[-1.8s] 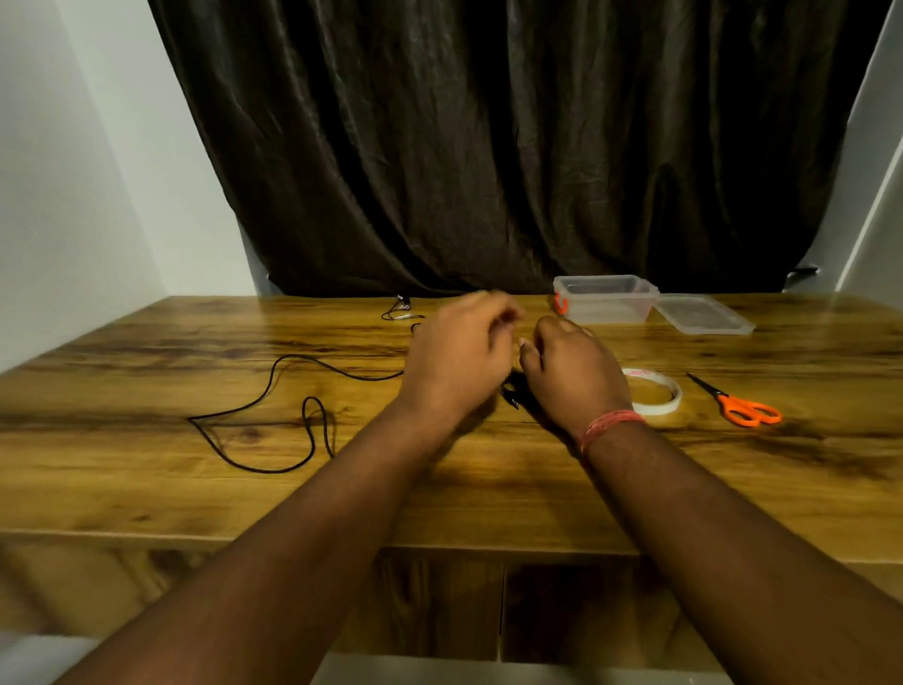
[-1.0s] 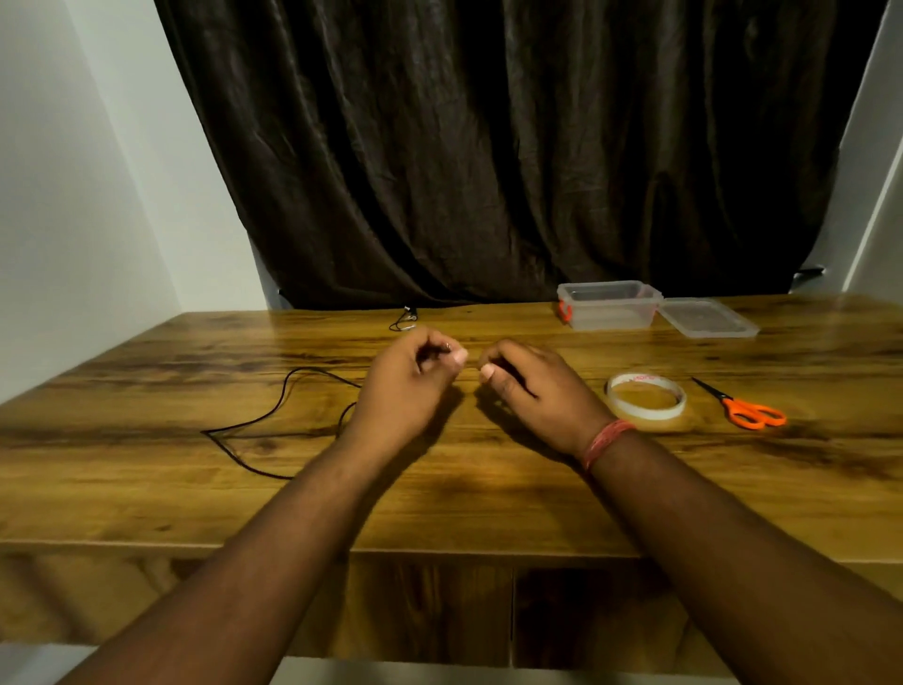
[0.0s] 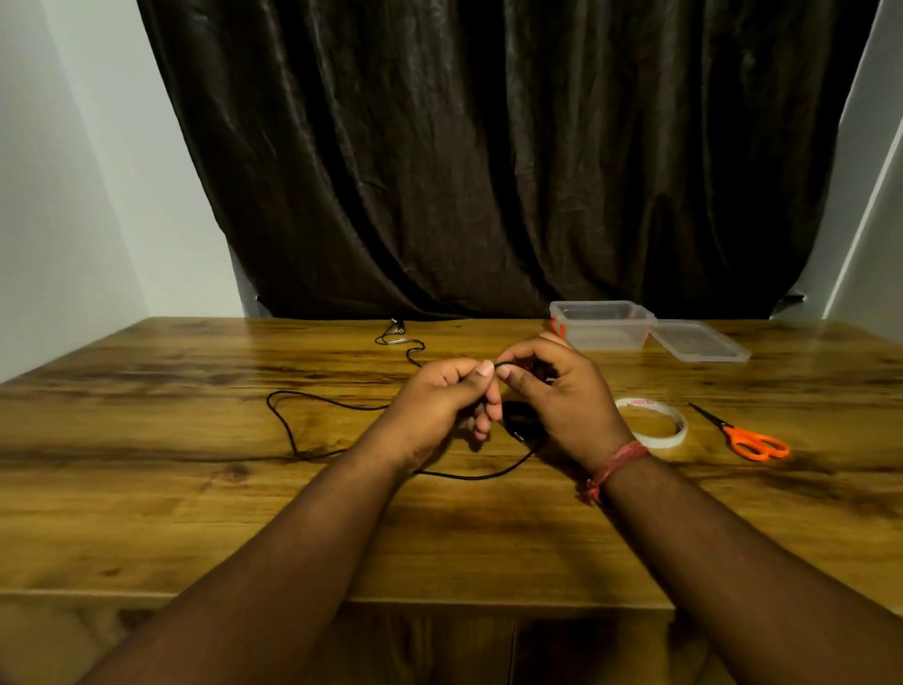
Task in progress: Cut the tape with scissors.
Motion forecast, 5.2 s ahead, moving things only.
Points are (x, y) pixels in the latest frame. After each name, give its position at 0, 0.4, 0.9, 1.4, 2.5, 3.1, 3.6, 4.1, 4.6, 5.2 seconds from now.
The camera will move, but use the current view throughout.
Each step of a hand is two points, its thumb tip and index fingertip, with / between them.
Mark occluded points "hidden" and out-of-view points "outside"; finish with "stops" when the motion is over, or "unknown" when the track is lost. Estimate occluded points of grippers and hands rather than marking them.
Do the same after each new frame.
black earphones with silver earbuds: (395, 405) (400, 397) (415, 401) (436, 399) (439, 404) (465, 408) (463, 368) (474, 386) (483, 382) (458, 377)
left hand: (494, 365)/(502, 398) (467, 338)/(489, 339) (473, 352)/(495, 354) (487, 370)/(503, 392) (460, 341)/(482, 344) (484, 371)/(496, 391) (452, 329)/(469, 335) (472, 361)/(482, 383) (483, 358)/(497, 378) (451, 334)/(475, 346)
right hand: (502, 368)/(499, 362) (479, 395)/(469, 398) (486, 387)/(480, 388) (503, 369)/(504, 366) (470, 394)/(454, 392) (503, 361)/(497, 364) (476, 391)/(473, 406) (482, 389)/(478, 389) (498, 364)/(483, 371) (468, 405)/(470, 412)

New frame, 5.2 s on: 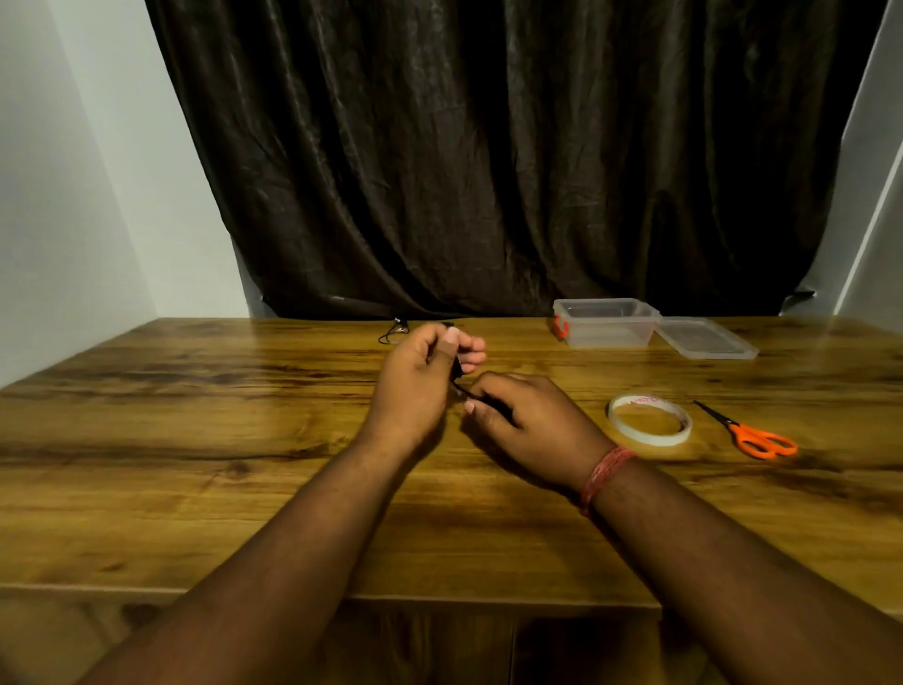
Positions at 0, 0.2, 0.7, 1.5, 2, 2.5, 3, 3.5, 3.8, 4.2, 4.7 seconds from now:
black earphones with silver earbuds: (457, 374) (476, 375) (484, 381) (478, 375) (482, 387) (450, 345) (482, 381) (459, 350) (450, 349) (485, 378) (483, 398)
left hand: (451, 332)/(475, 344) (474, 355)/(488, 382) (479, 352)/(490, 373) (475, 354)/(487, 380) (482, 347)/(479, 389) (437, 316)/(463, 316) (480, 358)/(481, 404) (438, 319)/(462, 331) (430, 319)/(461, 319) (475, 361)/(493, 387) (478, 386)/(498, 394)
right hand: (468, 403)/(470, 410) (485, 383)/(486, 383) (497, 365)/(483, 373) (480, 389)/(476, 382) (499, 363)/(480, 352) (464, 402)/(452, 406) (493, 371)/(485, 363) (480, 379)/(465, 383) (471, 392)/(452, 392) (484, 377)/(477, 376) (489, 375)/(485, 368)

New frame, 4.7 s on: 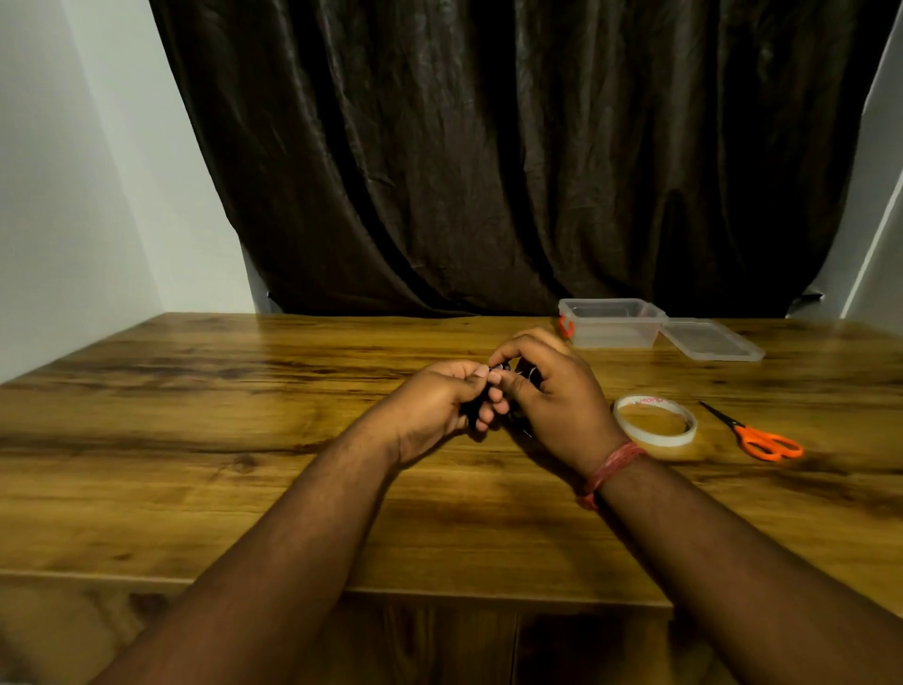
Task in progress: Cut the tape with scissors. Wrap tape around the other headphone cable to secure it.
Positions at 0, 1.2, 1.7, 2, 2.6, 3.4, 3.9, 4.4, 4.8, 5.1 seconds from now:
black earphones with silver earbuds: (488, 395) (492, 398) (500, 387) (487, 373) (497, 378) (469, 368) (483, 369) (476, 360) (472, 375) (466, 378)
roll of clear tape: (655, 421) (655, 421) (655, 421) (655, 421) (656, 422) (513, 365) (528, 365) (528, 370) stops
left hand: (483, 384)/(504, 392) (483, 353)/(496, 372) (488, 361)/(500, 373) (467, 335)/(487, 352) (493, 370)/(502, 378) (512, 379)/(486, 352) (504, 372)/(502, 372) (489, 373)/(493, 375) (492, 373)/(499, 369) (487, 370)/(494, 376)
right hand: (495, 372)/(491, 365) (500, 364)/(499, 363) (509, 352)/(506, 353) (518, 345)/(512, 342) (646, 417)/(643, 408) (518, 393)/(504, 380) (529, 390)/(511, 372) (535, 389)/(520, 376) stops

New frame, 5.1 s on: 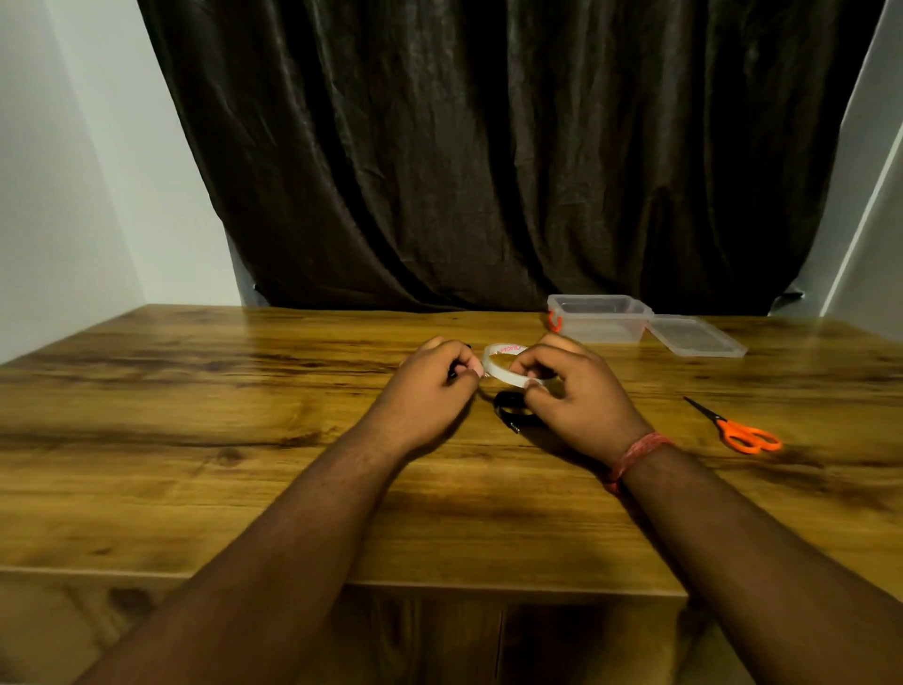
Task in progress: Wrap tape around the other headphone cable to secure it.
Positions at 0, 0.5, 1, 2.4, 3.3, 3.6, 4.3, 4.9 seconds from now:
black earphones with silver earbuds: (454, 371) (451, 386) (473, 388) (448, 362) (436, 347) (435, 342) (434, 357) (436, 364)
roll of clear tape: (515, 366) (517, 375) (521, 371) (508, 363) (481, 377) (473, 368) (487, 385) (485, 387)
left hand: (475, 364)/(482, 370) (483, 388)/(487, 398) (475, 369)/(488, 383) (479, 359)/(479, 359) (422, 318)/(428, 324) (422, 313)/(429, 319) (435, 332)/(442, 336) (431, 335)/(439, 338)
right hand: (527, 387)/(510, 376) (531, 391)/(517, 385) (531, 389)/(518, 381) (525, 386)/(512, 378) (500, 384)/(493, 394) (496, 382)/(484, 379) (568, 352)/(565, 349) (728, 429)/(762, 434)

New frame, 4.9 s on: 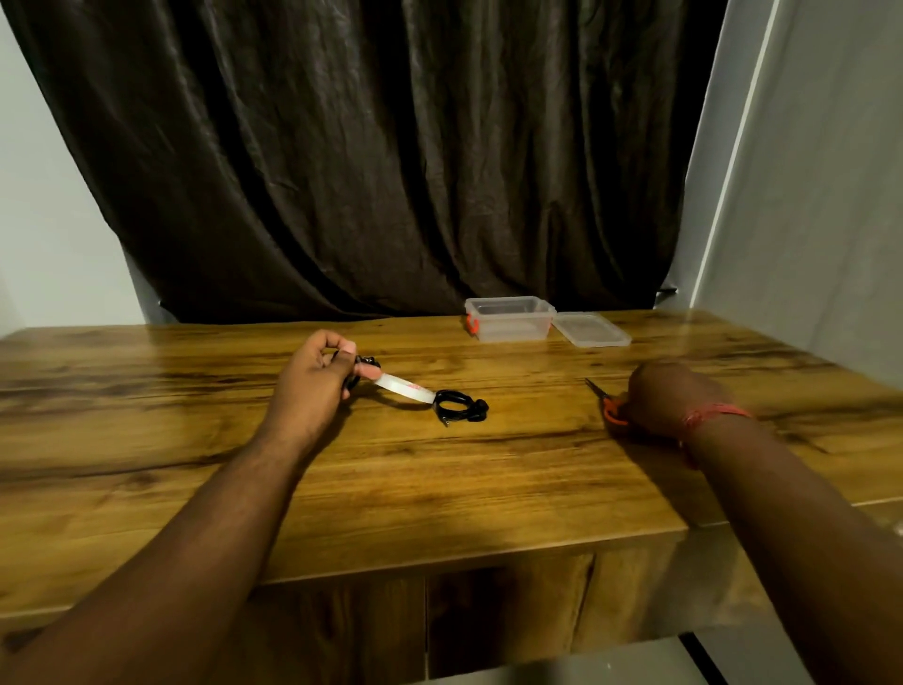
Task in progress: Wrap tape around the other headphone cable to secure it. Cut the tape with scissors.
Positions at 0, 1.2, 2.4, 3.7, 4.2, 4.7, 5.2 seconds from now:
black earphones with silver earbuds: (357, 370) (355, 388) (361, 381) (355, 389) (353, 391) (354, 391) (345, 385)
roll of clear tape: (404, 387) (421, 378) (407, 379) (410, 412) (410, 412) (410, 412) (437, 369)
orange-handled scissors: (612, 405) (389, 390) (382, 398) (509, 351) (537, 366) (569, 383) (598, 398)
left hand: (350, 343)/(358, 345) (351, 356)/(350, 354) (354, 349)/(352, 346) (348, 360)/(352, 359) (346, 362)/(352, 360) (345, 362)/(351, 361) (335, 360)/(341, 357)
right hand: (611, 406)/(635, 407) (388, 387)/(367, 428) (382, 406)/(361, 439) (499, 376)/(509, 390) unknown

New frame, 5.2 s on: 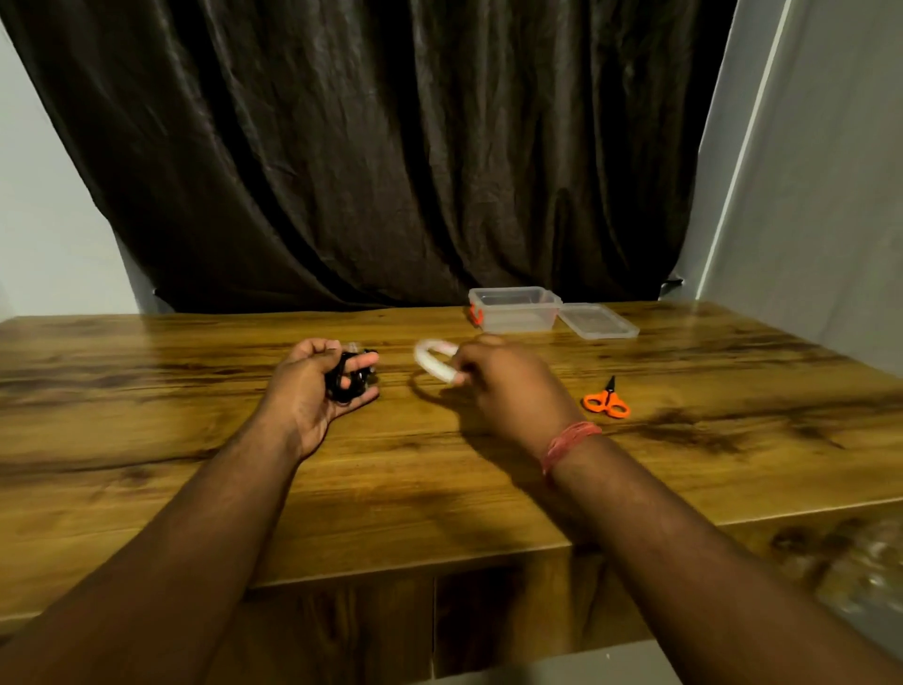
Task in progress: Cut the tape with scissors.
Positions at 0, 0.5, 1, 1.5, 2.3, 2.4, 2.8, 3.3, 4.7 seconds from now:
black earphones with silver earbuds: (347, 377) (350, 379) (353, 380) (353, 380) (373, 385) (379, 385) (390, 388) stops
roll of clear tape: (443, 362) (486, 369) (519, 332) (555, 397) stops
small strip of clear tape: (354, 347) (357, 350) (360, 351) (360, 351) (382, 352) (387, 356) (394, 367) stops
left hand: (337, 351)/(343, 348) (341, 353)/(347, 350) (342, 353)/(348, 349) (343, 353)/(352, 348) (372, 352)/(375, 356) (375, 352)/(377, 357) (385, 354)/(386, 362) (386, 352)/(386, 357) (389, 355)/(392, 361)
right hand: (472, 381)/(461, 366) (506, 384)/(500, 387) (535, 352)/(528, 354) (575, 413)/(567, 414) (387, 355)/(390, 354) (394, 359)/(397, 360) (393, 373)/(390, 344) (397, 376)/(395, 358) (403, 358)/(400, 355)

